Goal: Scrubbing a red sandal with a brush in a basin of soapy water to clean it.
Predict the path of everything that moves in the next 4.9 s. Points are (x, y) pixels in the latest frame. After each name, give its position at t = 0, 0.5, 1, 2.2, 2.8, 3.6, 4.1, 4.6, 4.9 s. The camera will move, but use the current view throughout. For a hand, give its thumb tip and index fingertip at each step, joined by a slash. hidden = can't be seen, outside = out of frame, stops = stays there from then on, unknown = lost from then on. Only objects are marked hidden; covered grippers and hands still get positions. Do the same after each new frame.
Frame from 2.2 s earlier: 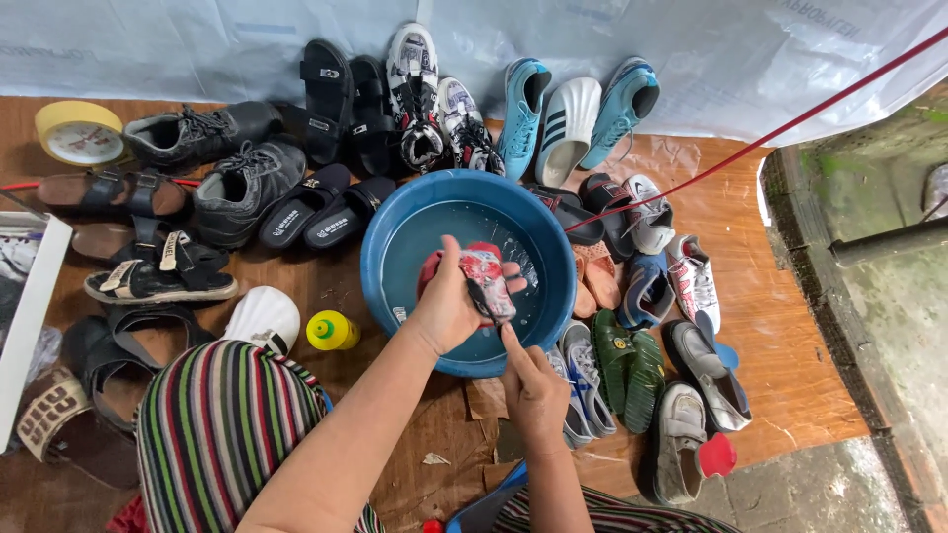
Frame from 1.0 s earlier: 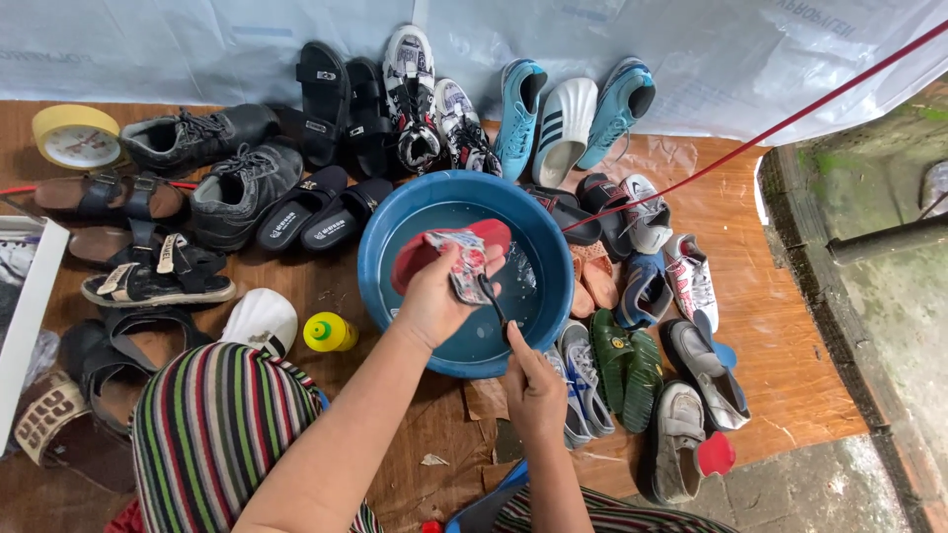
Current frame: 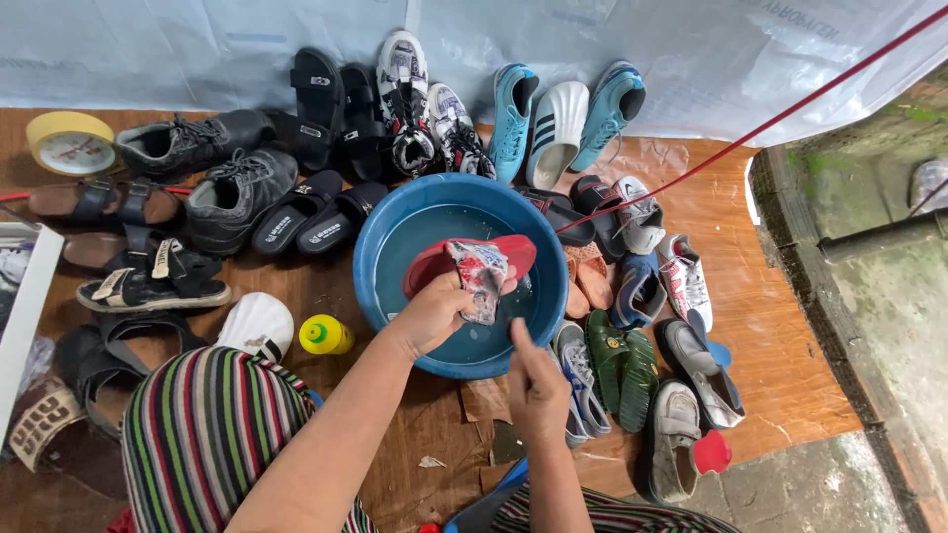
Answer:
red sandal with patterned strap: (472, 265) (467, 265) (474, 261) (521, 291) (542, 322) (491, 264) (497, 275) (499, 282) (495, 286)
black scrubbing brush: (508, 306) (507, 297) (518, 296) (583, 293) (583, 298) (506, 297) (539, 289) (555, 287) (571, 270)
left hand: (467, 310)/(502, 279) (472, 313)/(494, 305) (477, 313)/(489, 308) (511, 337)/(498, 337) (453, 276)/(536, 301) (480, 305)/(497, 300) (479, 318)/(495, 313) (482, 321)/(494, 318) (472, 321)/(485, 324)
right hand: (514, 359)/(515, 326) (520, 354)/(521, 321) (531, 355)/(532, 322) (545, 331)/(552, 327) (545, 342)/(554, 339) (523, 356)/(522, 322) (548, 345)/(550, 315) (553, 342)/(555, 306) (569, 331)/(576, 301)

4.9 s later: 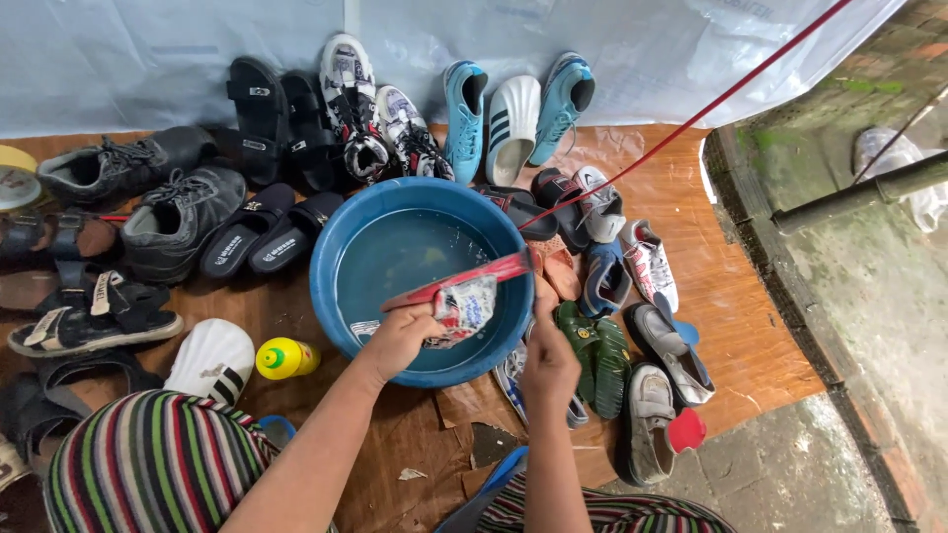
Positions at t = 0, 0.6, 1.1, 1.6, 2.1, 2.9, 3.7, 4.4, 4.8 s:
red sandal with patterned strap: (458, 292) (456, 292) (456, 292) (440, 281) (437, 281) (455, 288) (458, 289) (447, 290) (446, 285)
black scrubbing brush: (532, 269) (540, 279) (503, 287) (461, 302) (432, 316) (495, 289) (536, 277) (521, 288) (501, 289)
left hand: (437, 329)/(450, 331) (435, 325)/(445, 327) (432, 327)/(447, 326) (427, 321)/(445, 322) (435, 327)/(441, 316) (438, 330)/(455, 318) (435, 328)/(453, 322) (424, 319)/(427, 334) (423, 319)/(440, 316)
right hand: (535, 331)/(539, 300) (546, 334)/(550, 297) (513, 347)/(515, 310) (478, 360)/(475, 329) (462, 369)/(451, 339) (505, 348)/(507, 318) (539, 342)/(543, 304) (527, 348)/(526, 309) (508, 346)/(511, 314)

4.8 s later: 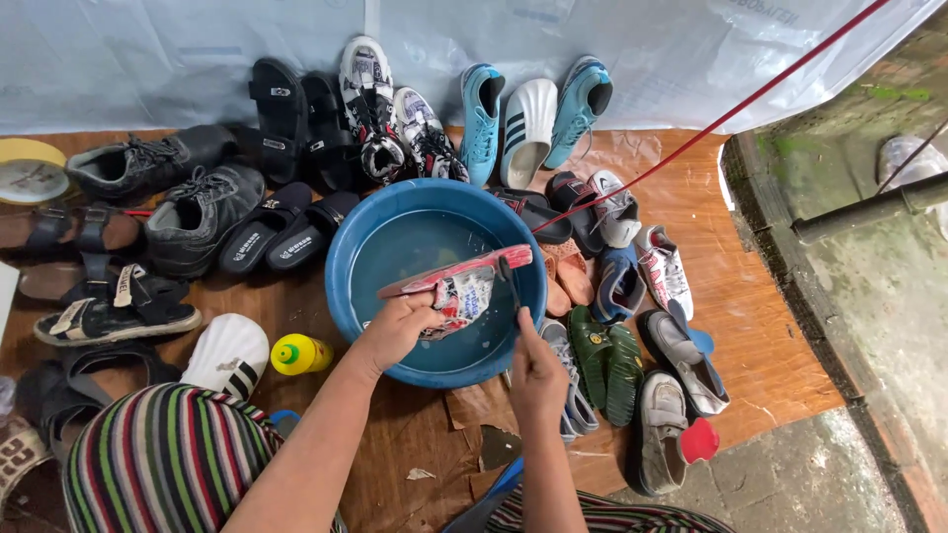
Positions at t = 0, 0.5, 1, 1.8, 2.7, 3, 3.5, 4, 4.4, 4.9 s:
red sandal with patterned strap: (458, 284) (454, 277) (449, 274) (467, 283) (468, 286) (459, 280) (435, 267) (406, 265) (438, 274) (454, 280)
black scrubbing brush: (512, 289) (476, 300) (487, 294) (528, 284) (550, 275) (514, 285) (480, 317) (498, 303) (499, 272) (534, 261)
left hand: (435, 317)/(451, 314) (436, 313)/(453, 309) (431, 305)/(448, 296) (446, 323)/(459, 316) (446, 329)/(462, 317) (435, 314)/(453, 305) (434, 311)/(437, 302) (414, 302)/(401, 333) (435, 317)/(430, 342) (450, 325)/(428, 349)
right hand: (519, 346)/(523, 315) (488, 358)/(486, 324) (502, 351)/(502, 320) (531, 342)/(533, 302) (552, 336)/(560, 301) (522, 344)/(524, 307) (492, 340)/(490, 331) (516, 336)/(513, 322) (536, 307)/(520, 284) (566, 302)/(554, 279)

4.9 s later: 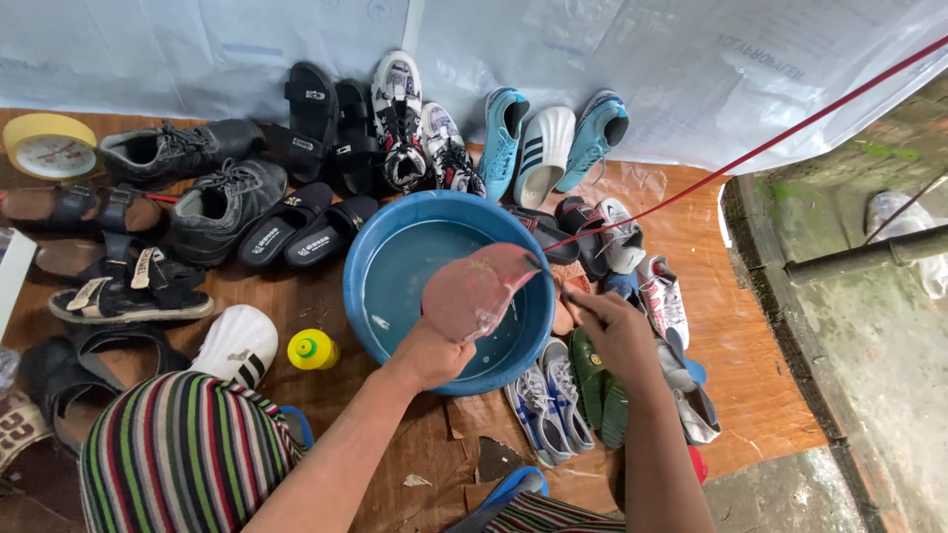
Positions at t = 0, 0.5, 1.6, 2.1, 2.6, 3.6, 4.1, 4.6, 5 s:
red sandal with patterned strap: (477, 290) (484, 295) (454, 283) (436, 281) (456, 288) (457, 284) (457, 281) (463, 286) (452, 285)
black scrubbing brush: (552, 278) (571, 286) (523, 314) (507, 307) (504, 290) (498, 306) (484, 306) (492, 312) (494, 304)
left hand: (470, 333)/(448, 354) (471, 346)/(487, 329) (453, 325)/(461, 315) (432, 312)/(442, 298) (443, 318)/(454, 310) (441, 318)/(451, 303) (453, 325)/(463, 311) (439, 281)/(466, 273) (413, 261)/(458, 254)
right hand: (580, 319)/(571, 296) (594, 319)/(585, 300) (550, 336)/(542, 335) (533, 339)/(527, 327) (522, 333)/(519, 309) (502, 349)/(495, 324) (521, 344)/(514, 319) (514, 351)/(508, 326) (522, 349)/(518, 324)

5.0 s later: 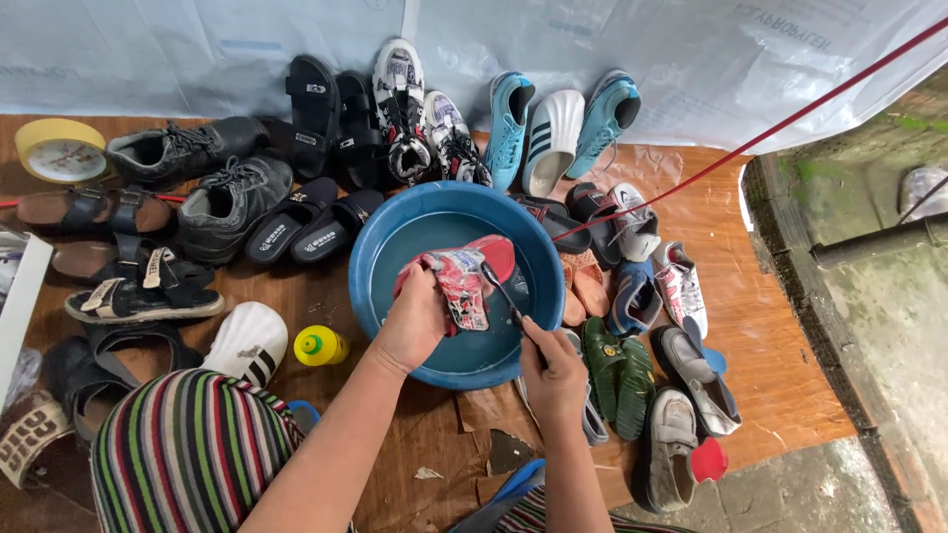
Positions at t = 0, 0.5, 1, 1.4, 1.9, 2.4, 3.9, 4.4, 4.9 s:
red sandal with patterned strap: (459, 275) (470, 285) (472, 295) (499, 293) (489, 282) (472, 260) (458, 259) (465, 266) (451, 260)
black scrubbing brush: (504, 295) (473, 324) (509, 299) (535, 274) (529, 281) (480, 298) (463, 313) (481, 306) (465, 310)
left hand: (418, 251)/(466, 243) (372, 258)/(434, 255) (385, 253)/(434, 266) (433, 259)/(477, 266) (454, 295)/(444, 278) (433, 285)/(437, 277) (420, 289)/(424, 281) (432, 293)/(437, 285) (426, 285)/(417, 277)
right hand: (532, 340)/(528, 316) (492, 365)/(491, 345) (514, 345)/(515, 321) (505, 319)/(511, 311) (522, 327)/(535, 302) (483, 364)/(492, 326) (466, 372)/(474, 338) (480, 365)/(494, 329) (473, 366)/(478, 332)

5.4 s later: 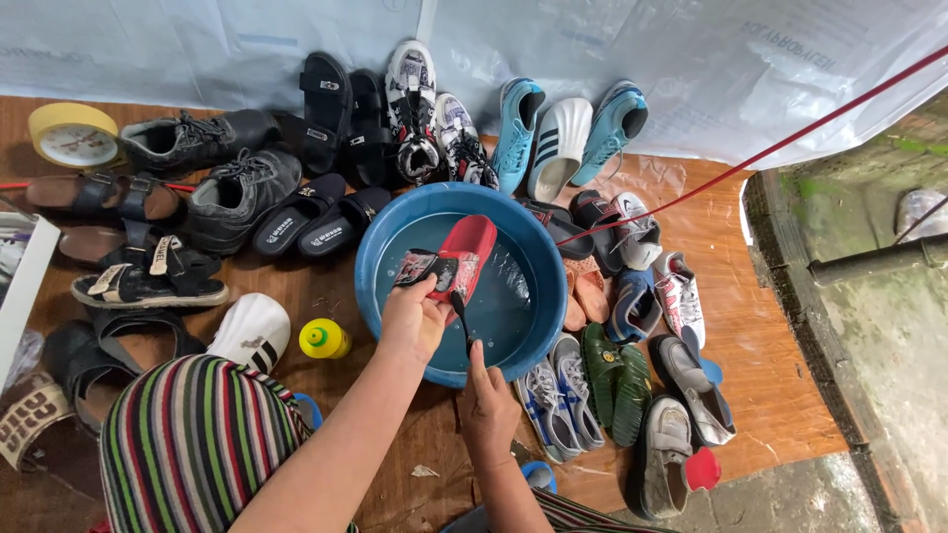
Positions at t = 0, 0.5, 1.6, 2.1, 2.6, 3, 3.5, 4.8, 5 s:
red sandal with patterned strap: (456, 265) (467, 271) (481, 288) (485, 290) (477, 274) (479, 284) (486, 289) (488, 284) (481, 283)
black scrubbing brush: (464, 321) (480, 317) (485, 323) (478, 324) (505, 308) (521, 297) (512, 308) (549, 301) (499, 323)
left hand: (431, 280)/(434, 270) (401, 244)/(450, 242) (384, 244)/(470, 254) (384, 251)/(470, 258) (445, 276)/(490, 284) (508, 328)/(461, 344) (495, 340)/(452, 346) (464, 274)/(471, 253) (414, 246)/(462, 249)
right hand: (472, 374)/(476, 343) (498, 362)/(497, 336) (509, 365)/(503, 337) (505, 364)/(496, 337) (523, 357)/(518, 328) (544, 343)/(539, 313) (536, 349)/(528, 318) (565, 359)/(564, 332) (530, 373)/(524, 346)

